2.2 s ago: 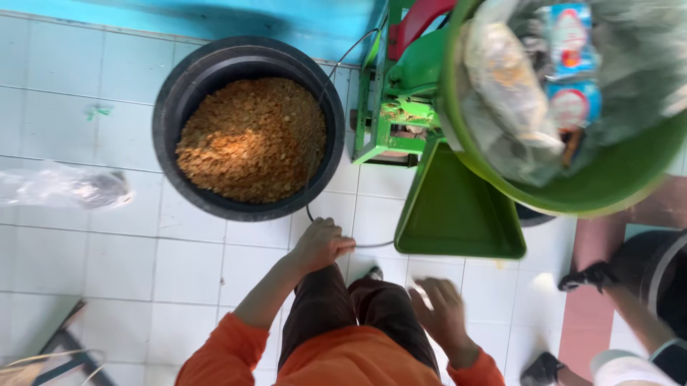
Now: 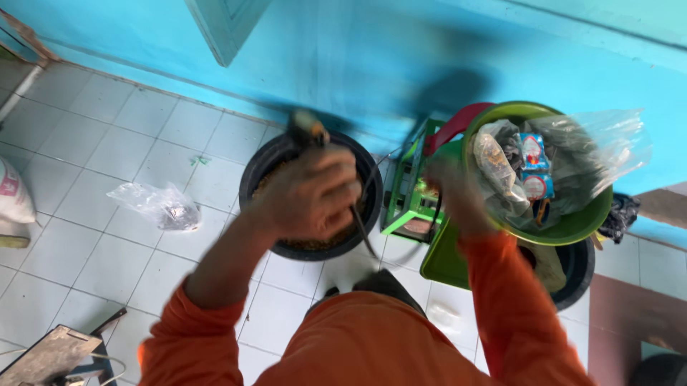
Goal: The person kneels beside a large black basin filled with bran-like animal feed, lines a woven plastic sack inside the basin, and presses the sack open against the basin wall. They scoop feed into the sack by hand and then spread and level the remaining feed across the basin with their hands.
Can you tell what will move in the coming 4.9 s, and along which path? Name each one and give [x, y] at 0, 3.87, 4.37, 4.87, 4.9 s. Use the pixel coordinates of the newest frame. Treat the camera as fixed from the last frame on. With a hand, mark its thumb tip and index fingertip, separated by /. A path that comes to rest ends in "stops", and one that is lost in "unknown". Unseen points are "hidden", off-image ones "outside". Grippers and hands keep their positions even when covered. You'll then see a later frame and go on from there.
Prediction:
black power cord with plug: [360, 225] [318, 112] stops
left hand: [346, 199]/[350, 188] [227, 244]/[213, 222] [208, 289]/[183, 285] [237, 323]/[219, 326] [237, 324]/[218, 327]

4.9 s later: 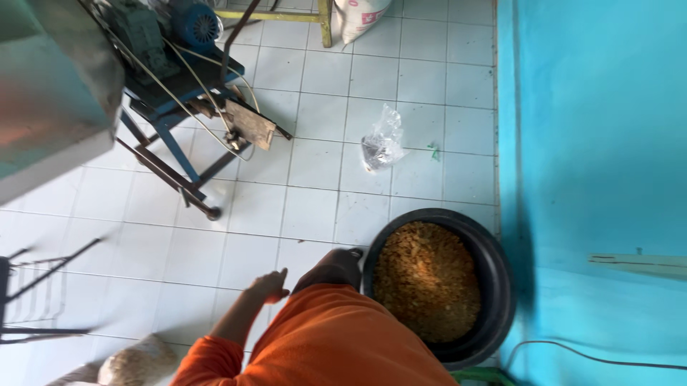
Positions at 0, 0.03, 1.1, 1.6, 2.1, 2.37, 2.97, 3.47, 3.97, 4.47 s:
white woven feed sack: [361, 17] [361, 17] [361, 17] [361, 17] [361, 17] [346, 1] [353, 17] [357, 13] [370, 29] [380, 88]
clear plastic bag with dark contents: [382, 143] [382, 143] [382, 143] [382, 143] [382, 143] [382, 143] [402, 97] [337, 47] stops
left hand: [292, 293]/[287, 271] [291, 293]/[286, 271] [287, 104]/[285, 89] [343, 1]/outside outside outside outside outside outside [332, 21]/[328, 21]

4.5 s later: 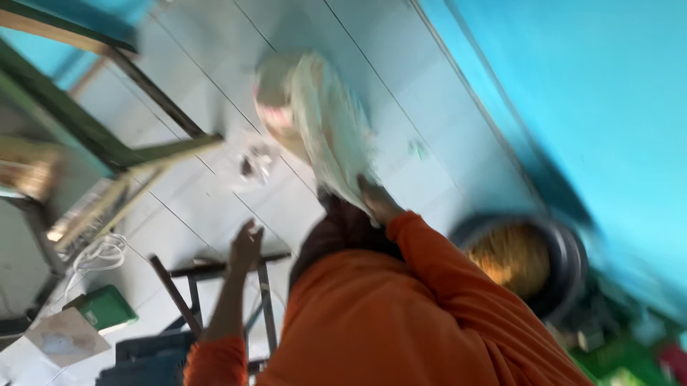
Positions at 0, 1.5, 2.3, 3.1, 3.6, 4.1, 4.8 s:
white woven feed sack: [313, 123] [368, 237] [387, 309] [482, 302] [457, 286] [432, 251] [416, 258]
left hand: [266, 224]/[254, 212] [450, 285]/[426, 276] outside outside outside [536, 295]/[525, 266] [528, 281]/[498, 275]
right hand: [355, 169]/[364, 188] [417, 358]/[410, 354] outside outside [524, 382]/[539, 377] [509, 355]/[493, 342] [503, 366]/[485, 341]

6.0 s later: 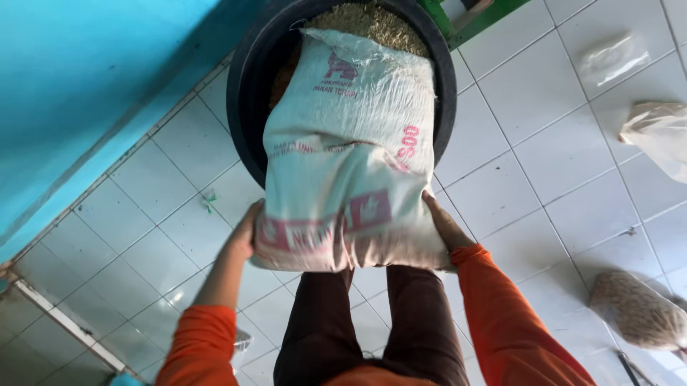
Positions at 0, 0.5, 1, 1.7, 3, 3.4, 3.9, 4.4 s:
white woven feed sack: [349, 155] [355, 158] [352, 162] [352, 151] [328, 172] stops
left hand: [261, 194]/[279, 200] [285, 168]/[281, 172] [289, 200]/[293, 198] [287, 176]/[285, 183] [405, 320]/[393, 310] [439, 363]/[437, 364] [412, 222]/[398, 204] [388, 195]/[370, 188]
right hand: [424, 189]/[407, 196] [418, 172]/[445, 167] [408, 170]/[403, 183] [404, 164]/[405, 159] [494, 244]/[498, 228] [566, 276]/[566, 277] [474, 154]/[477, 151] [400, 60]/[402, 52]

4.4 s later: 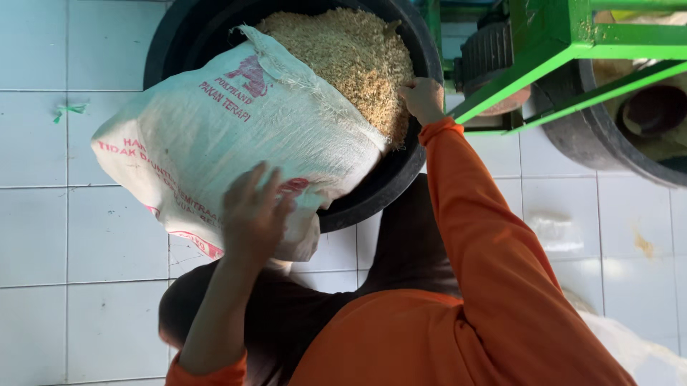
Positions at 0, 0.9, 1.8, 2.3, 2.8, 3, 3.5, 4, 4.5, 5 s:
left hand: [292, 196]/[276, 170] [250, 210]/[226, 192] [273, 197]/[248, 175] [279, 189]/[255, 166] [283, 181]/[262, 157] [284, 179]/[262, 156] [285, 186]/[261, 162] [283, 186]/[260, 162] [279, 171]/[257, 146] [250, 134]/[227, 110]
right hand: [391, 82]/[396, 81] [414, 77]/[414, 76] [400, 20]/[400, 19] outside unknown

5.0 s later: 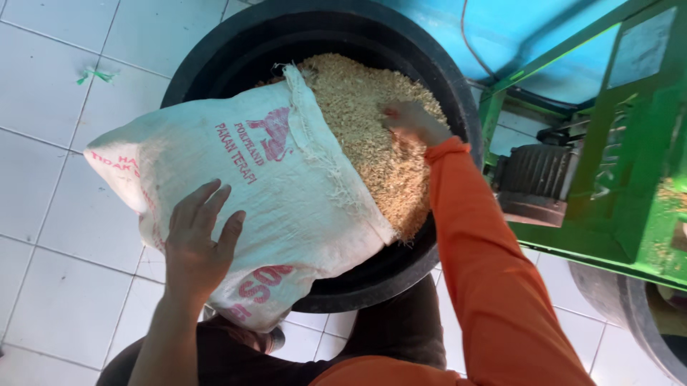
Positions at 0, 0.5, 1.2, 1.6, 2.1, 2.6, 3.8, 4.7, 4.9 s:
white woven feed sack: [245, 193] [245, 193] [260, 209] [274, 218] [272, 216] [271, 222] [264, 219] stops
left hand: [243, 216]/[226, 188] [221, 215]/[201, 186] [206, 113]/[178, 129] [198, 159]/[201, 164] [227, 158]/[189, 152] [229, 202]/[207, 202] [240, 206]/[208, 189] [240, 202]/[205, 181] [239, 203]/[197, 175]
right hand: [380, 120]/[383, 111] [421, 116]/[419, 102] [366, 230]/[332, 234] [371, 237]/[335, 228] [358, 240]/[330, 244] [344, 250]/[332, 258] [366, 150]/[367, 144] [367, 133]/[365, 135] [374, 137]/[372, 137]

